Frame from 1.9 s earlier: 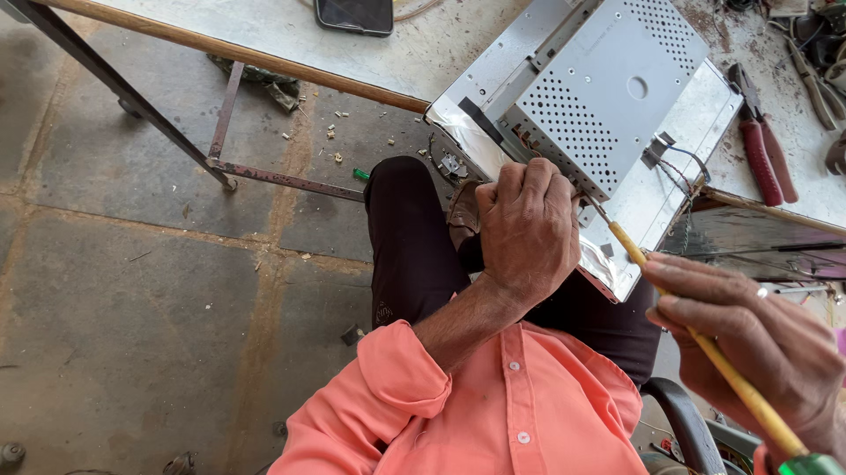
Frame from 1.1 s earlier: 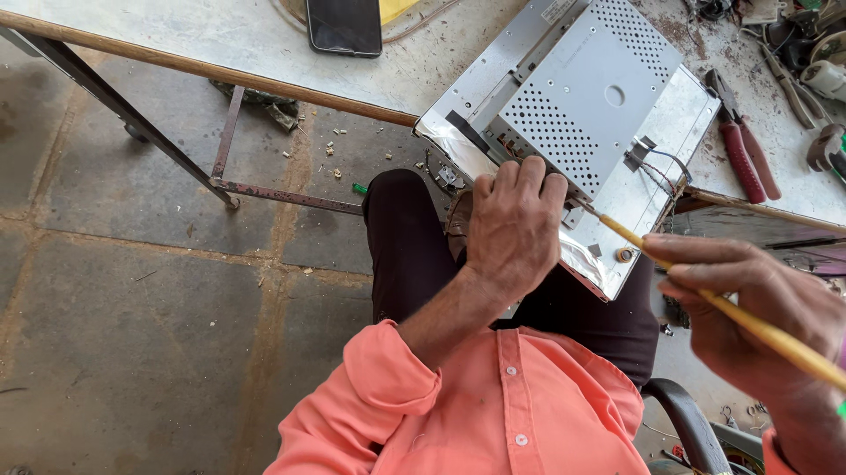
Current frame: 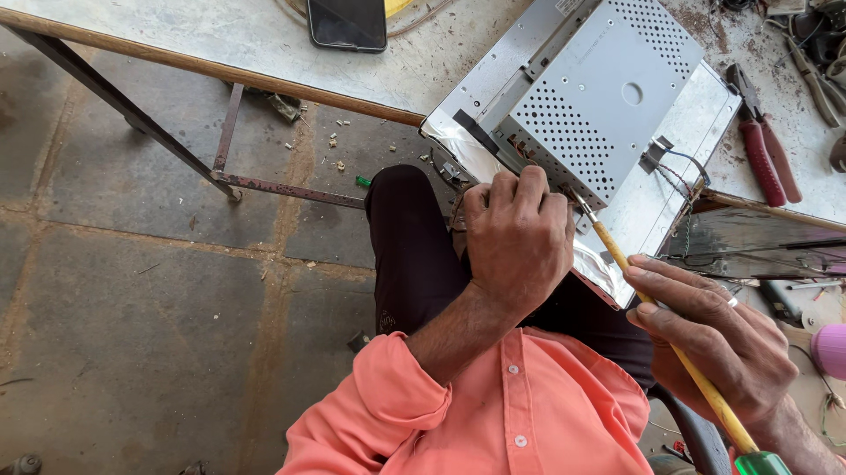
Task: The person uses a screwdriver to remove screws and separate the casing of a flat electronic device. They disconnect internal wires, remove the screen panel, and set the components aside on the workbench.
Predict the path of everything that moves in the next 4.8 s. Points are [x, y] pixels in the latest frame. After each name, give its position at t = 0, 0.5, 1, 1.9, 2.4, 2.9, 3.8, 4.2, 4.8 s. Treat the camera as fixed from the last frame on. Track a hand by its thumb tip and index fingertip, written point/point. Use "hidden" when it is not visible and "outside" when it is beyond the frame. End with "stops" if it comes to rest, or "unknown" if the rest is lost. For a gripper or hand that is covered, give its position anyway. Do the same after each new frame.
yellow screwdriver with green handle: [687, 367] [740, 342] [698, 361] [722, 334] [737, 324] [676, 334] [606, 341] [678, 298] [627, 322]
left hand: [563, 206]/[549, 212] [550, 210]/[546, 205] [562, 209]/[550, 202] [557, 207]/[550, 198] [559, 257]/[537, 238] [554, 191]/[507, 170] [520, 179]/[508, 177] [516, 183]/[507, 184] [515, 185]/[509, 187]
right hand: [632, 329]/[639, 309] [666, 282]/[685, 287] [655, 336]/[655, 315] [666, 309]/[670, 295] [708, 344]/[716, 314] [637, 295]/[640, 288] [568, 297]/[573, 279] [615, 242]/[629, 250] [577, 293]/[594, 272]

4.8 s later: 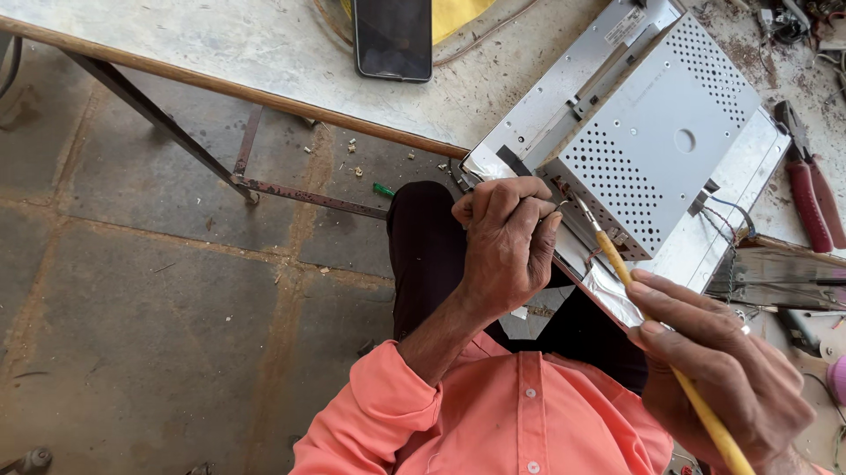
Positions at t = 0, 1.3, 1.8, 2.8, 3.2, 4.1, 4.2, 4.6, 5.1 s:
yellow screwdriver with green handle: [681, 373] [752, 314] [678, 360] [749, 339] [787, 340] outside [842, 297] [712, 317] [725, 309]
flat metal-backed screen panel: [628, 172] [626, 171] [625, 167] [632, 177] [648, 181] [735, 164] [729, 162] [725, 148] [736, 144]
left hand: [559, 215]/[552, 216] [562, 217]/[556, 215] [568, 224]/[554, 222] [561, 225]/[556, 221] [556, 241]/[551, 232] [587, 204]/[584, 158] [564, 170]/[569, 134] [541, 192]/[575, 175] [602, 220]/[581, 176]
right hand: [625, 336]/[648, 319] [699, 300]/[720, 292] [627, 320]/[645, 303] [680, 286]/[694, 294] [728, 286]/[718, 283] [828, 296]/outside [802, 302]/[831, 294] [696, 331]/[701, 316] [699, 294]/[714, 293]

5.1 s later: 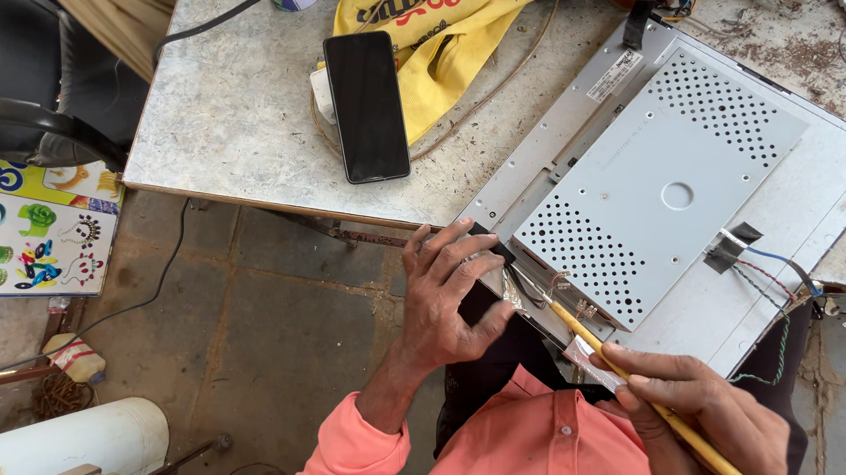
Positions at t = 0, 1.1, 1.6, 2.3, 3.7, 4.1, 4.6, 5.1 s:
yellow screwdriver with green handle: [648, 398] [638, 413] [670, 396] [696, 381] [625, 422] [633, 386] [616, 370] [627, 362]
flat metal-backed screen panel: [658, 218] [657, 223] [652, 223] [661, 224] [682, 225] [702, 224] [687, 229] [681, 230]
left hand: [515, 304]/[497, 261] [490, 295]/[491, 294] [493, 300]/[494, 296] [484, 263]/[477, 243] [497, 264]/[516, 254] [500, 265]/[530, 263] [504, 256]/[515, 255] [507, 259]/[514, 253]
right hand: [625, 378]/[637, 380] [606, 371]/[630, 389] [630, 358]/[640, 371] [651, 348]/[647, 353] [614, 445]/[621, 426] [649, 432]/[656, 424] [640, 412]/[640, 407] [672, 409]/[664, 405]

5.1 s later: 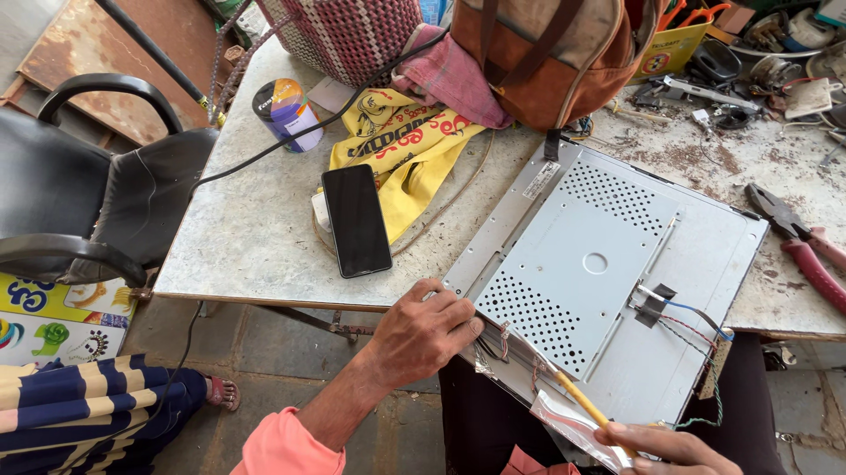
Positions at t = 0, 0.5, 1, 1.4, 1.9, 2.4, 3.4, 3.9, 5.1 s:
yellow screwdriver with green handle: [601, 420] [633, 391] [638, 388] [641, 386] [638, 387] [635, 391] [613, 395] [611, 395] [787, 441]
left hand: [469, 330]/[475, 324] [460, 333]/[474, 331] [411, 303]/[418, 300] [488, 352]/[455, 356] [475, 335]/[461, 331] [468, 333]/[460, 336] [455, 342]/[449, 349] [449, 341]/[441, 350] [555, 375]/[500, 301]
right hand: [650, 464]/[641, 459] [586, 376]/[593, 374] [585, 359]/[592, 350] [585, 358]/[594, 349] [585, 364]/[593, 354] [578, 364]/[589, 355] [561, 367]/[577, 360] [561, 368]/[579, 359] [793, 447]/[788, 450]

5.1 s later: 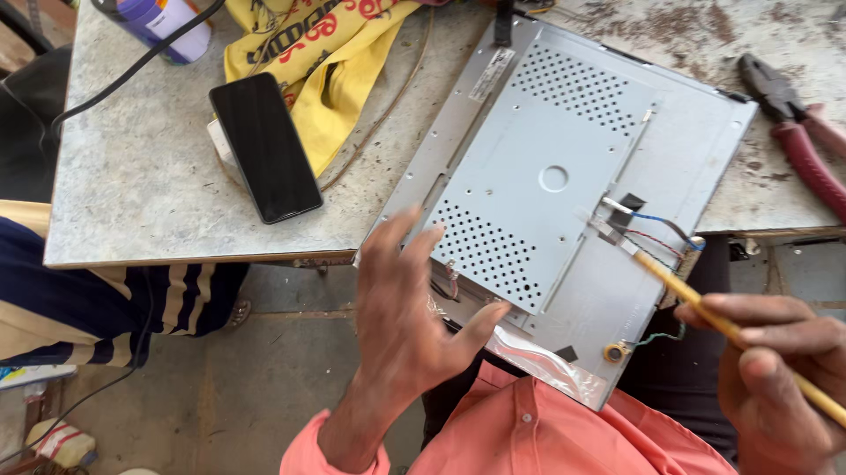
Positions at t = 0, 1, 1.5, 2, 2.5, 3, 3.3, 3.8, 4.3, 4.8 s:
yellow screwdriver with green handle: [753, 346] outside [845, 337] outside [821, 409] outside [774, 178] [788, 129] stops
perforated metal cover: [535, 175] [564, 167] [568, 165] [555, 167] [555, 168] [549, 168] [560, 170] stops
colored wire bundle with small circuit board: [664, 240] [664, 240] [664, 240] [664, 240] [664, 240] [664, 240] [664, 240] [664, 240] [654, 231] [638, 224]
left hand: [503, 303]/[435, 227] [624, 205]/[607, 53] [624, 216]/[651, 60] [609, 208]/[594, 56] [607, 200]/[578, 64] [600, 198]/[564, 67] [610, 197]/[576, 63] stops
right hand: [759, 351]/[752, 351] [801, 267]/[799, 264] [780, 265]/[781, 259] [758, 280]/[770, 266] [730, 337]/[752, 330] [785, 270]/[822, 265] [784, 123]/[778, 118] [758, 162]/[754, 132] [652, 230]/[640, 215] [636, 216]/[647, 214]

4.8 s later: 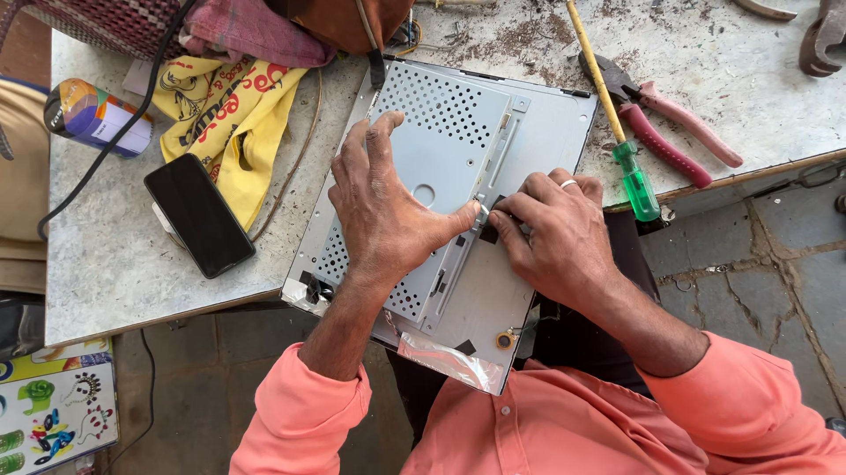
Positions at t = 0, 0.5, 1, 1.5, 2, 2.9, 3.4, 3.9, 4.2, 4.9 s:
perforated metal cover: [418, 195] [418, 195] [418, 198] [422, 197] [421, 195] [423, 191] [410, 178] [403, 180] [408, 180] [410, 184]
colored wire bundle with small circuit board: [509, 224] [519, 221] [530, 218] [541, 215] [513, 239] [512, 227] [525, 207] [516, 207] [503, 192] [502, 195]
left hand: [468, 208]/[395, 115] [467, 207]/[394, 118] [467, 208]/[396, 123] [472, 208]/[399, 125] [469, 210]/[400, 124] [469, 208]/[407, 126] [458, 185]/[378, 115] [456, 194]/[368, 126] stops
right hand: [495, 220]/[506, 216] [493, 223]/[499, 215] [516, 230]/[504, 221] [537, 184]/[555, 181] [489, 242]/[488, 223] [496, 239]/[484, 225] [501, 238]/[527, 223] [497, 224]/[506, 197] [482, 222]/[484, 213] [470, 230]/[473, 221]

